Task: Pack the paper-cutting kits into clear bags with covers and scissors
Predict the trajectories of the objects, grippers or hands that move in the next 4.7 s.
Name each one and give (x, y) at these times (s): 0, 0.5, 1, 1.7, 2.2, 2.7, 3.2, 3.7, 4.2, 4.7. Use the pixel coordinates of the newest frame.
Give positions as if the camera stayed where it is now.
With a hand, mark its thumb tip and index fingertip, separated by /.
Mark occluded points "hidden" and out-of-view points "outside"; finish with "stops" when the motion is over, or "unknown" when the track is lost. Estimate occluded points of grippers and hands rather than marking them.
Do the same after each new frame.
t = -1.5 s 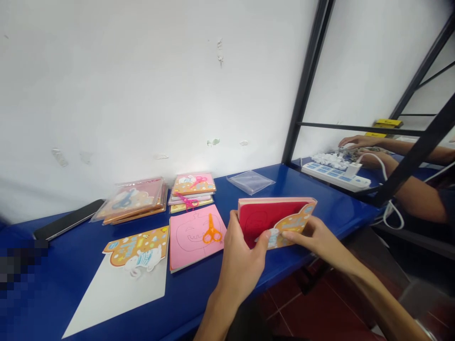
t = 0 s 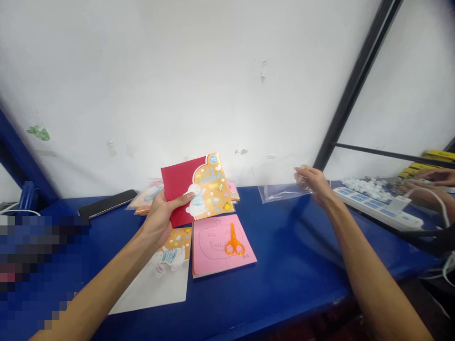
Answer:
red paper stack with rabbit cover: (197, 189) (194, 188) (186, 190) (192, 195) (192, 196) (192, 198) (192, 186) (218, 226) (245, 182) (262, 158)
clear plastic bag: (284, 180) (245, 182) (245, 186) (244, 189) (246, 190) (246, 190) (246, 177) (248, 221) (245, 214) (242, 206)
left hand: (197, 193)/(189, 184) (195, 193)/(184, 182) (189, 193)/(178, 183) (190, 195)/(183, 189) (190, 197)/(184, 191) (191, 198)/(185, 193) (187, 192)/(178, 179) (202, 223)/(213, 224) (202, 205)/(180, 182) (210, 213)/(213, 192)
right hand: (292, 167)/(299, 177) (254, 179)/(263, 190) (264, 176)/(271, 188) (259, 179)/(253, 180) (255, 182)/(247, 177) (257, 181)/(248, 177) (251, 186)/(266, 162) (240, 207)/(230, 197) (252, 192)/(253, 188) (262, 178)/(252, 171)

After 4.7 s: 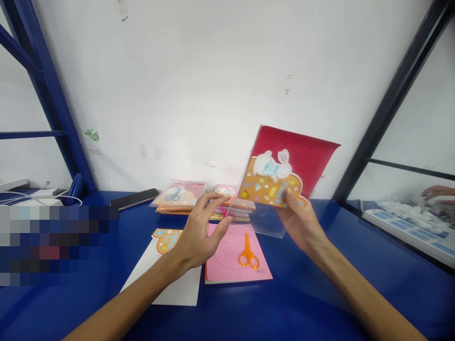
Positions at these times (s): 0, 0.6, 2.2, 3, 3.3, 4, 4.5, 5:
red paper stack with rabbit cover: (286, 169) (251, 217) (227, 213) (233, 219) (236, 222) stops
clear plastic bag: (262, 216) (251, 215) (227, 211) (233, 217) (236, 219) stops
orange scissors: (248, 254) (248, 254) (262, 260) (279, 202) (285, 201) (250, 168) (241, 182) (237, 184)
left hand: (228, 218)/(233, 198) (229, 212)/(229, 217) (208, 201)/(207, 200) (219, 205)/(220, 197) (222, 209)/(222, 200) (229, 212)/(224, 202) stops
right hand: (285, 189)/(274, 181) (261, 204)/(252, 197) (253, 239)/(246, 232) (283, 191)/(281, 185) (290, 187)/(290, 179) (249, 149)/(246, 141) (233, 168)/(229, 164) (227, 172)/(223, 170)

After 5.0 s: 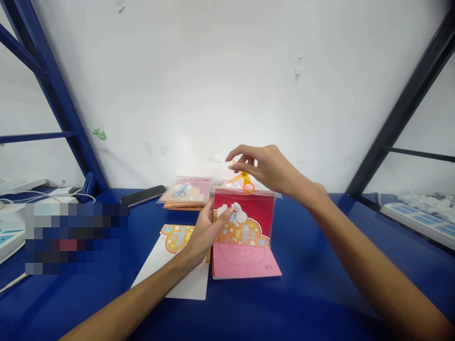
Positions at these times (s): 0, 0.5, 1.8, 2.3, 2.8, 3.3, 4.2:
red paper stack with rabbit cover: (243, 220) (243, 219) (243, 220) (243, 219) (242, 219) (250, 231) (249, 256)
clear plastic bag: (243, 217) (243, 217) (243, 218) (243, 218) (242, 217) (250, 229) (249, 255)
orange scissors: (243, 180) (238, 179) (244, 192) (233, 227) (234, 233) (246, 247) (248, 269)
left hand: (235, 207)/(231, 198) (234, 207)/(231, 196) (234, 208)/(231, 196) (234, 208)/(232, 196) (236, 209)/(233, 199) (239, 212)/(236, 205) (230, 222)/(230, 224)
right hand: (233, 167)/(228, 164) (235, 183)/(224, 172) (246, 203)/(238, 198) (247, 194)/(238, 196) (257, 203)/(252, 194) (264, 196)/(259, 196) (261, 223)/(256, 223)

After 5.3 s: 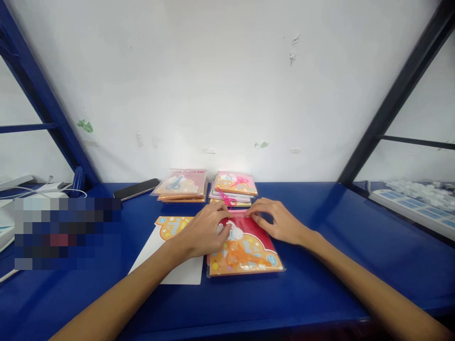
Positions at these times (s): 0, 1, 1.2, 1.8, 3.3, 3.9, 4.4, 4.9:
red paper stack with rabbit cover: (243, 244) (243, 245) (244, 245) (243, 245) (242, 227) (235, 183) stops
clear plastic bag: (243, 243) (243, 244) (244, 244) (243, 244) (242, 226) (235, 183) stops
orange scissors: (242, 256) (242, 255) (242, 256) (243, 255) (244, 240) (232, 185) stops
left hand: (229, 224)/(236, 221) (234, 222)/(235, 228) (237, 224)/(238, 225) (236, 222)/(237, 225) (223, 200)/(213, 200) (183, 185)/(181, 193) (197, 209)/(195, 217) (203, 212)/(196, 222)
right hand: (256, 217)/(247, 218) (260, 216)/(247, 219) (258, 219)/(242, 218) (259, 216)/(245, 219) (261, 212)/(257, 225) (247, 180)/(266, 191) (260, 174)/(264, 192) (232, 214)/(232, 212)

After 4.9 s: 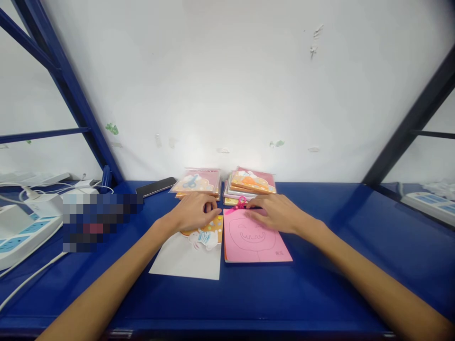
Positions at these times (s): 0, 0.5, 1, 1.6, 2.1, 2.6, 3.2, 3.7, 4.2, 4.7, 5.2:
pink paper stack with pumpkin drawing: (254, 237) (255, 239) (257, 252) (259, 249) (252, 238) (232, 194) (226, 186) (223, 183) (233, 198) (231, 195) (230, 192)
white cover card with rabbit flap: (191, 249) (191, 249) (191, 249) (192, 248) (197, 246) (204, 249) (208, 243) (231, 233) (285, 172) (256, 179) (253, 186)
pink scissors: (240, 204) (240, 204) (248, 213) (258, 229) stops
left hand: (220, 210)/(213, 219) (219, 231)/(220, 217) (225, 217)/(222, 219) (214, 238)/(225, 216) (227, 202)/(238, 208) (216, 189)/(224, 180) (211, 183)/(217, 174) (207, 180)/(214, 173) (220, 189)/(221, 184) (219, 188)/(220, 186) (220, 186)/(219, 182)
right hand: (248, 212)/(247, 211) (250, 226)/(255, 214) (260, 241)/(268, 229) (266, 241)/(263, 233) (255, 227)/(254, 218) (259, 185)/(241, 191) (225, 236)/(220, 214) (263, 184)/(270, 204) (335, 147)/(314, 160) (319, 163)/(284, 172) (257, 191)/(251, 185)

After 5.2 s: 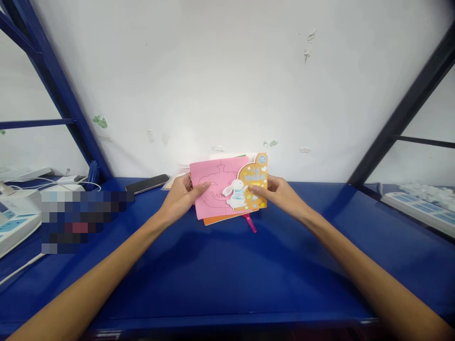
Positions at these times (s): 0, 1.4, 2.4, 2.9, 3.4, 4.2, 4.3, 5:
pink paper stack with pumpkin drawing: (224, 189) (223, 204) (166, 156) (163, 164) (190, 179) (198, 198) stops
white cover card with rabbit flap: (247, 184) (237, 207) (183, 150) (174, 159) (201, 179) (212, 203) (212, 203) (213, 198)
clear plastic bag: hidden hidden hidden hidden (236, 230) (255, 218) (255, 217) (256, 210)
left hand: (214, 183)/(213, 179) (223, 200)/(219, 192) (178, 159)/(171, 147) (168, 163)/(163, 158) (192, 177)/(195, 168) (206, 196)/(207, 185) (206, 196)/(206, 186) (206, 191)/(206, 184)
right hand: (251, 189)/(245, 183) (240, 224)/(230, 211) (230, 210)/(224, 202) (201, 190)/(199, 186) (248, 189)/(256, 208) (266, 176)/(272, 194) (265, 175)/(272, 194) (271, 171)/(273, 190)

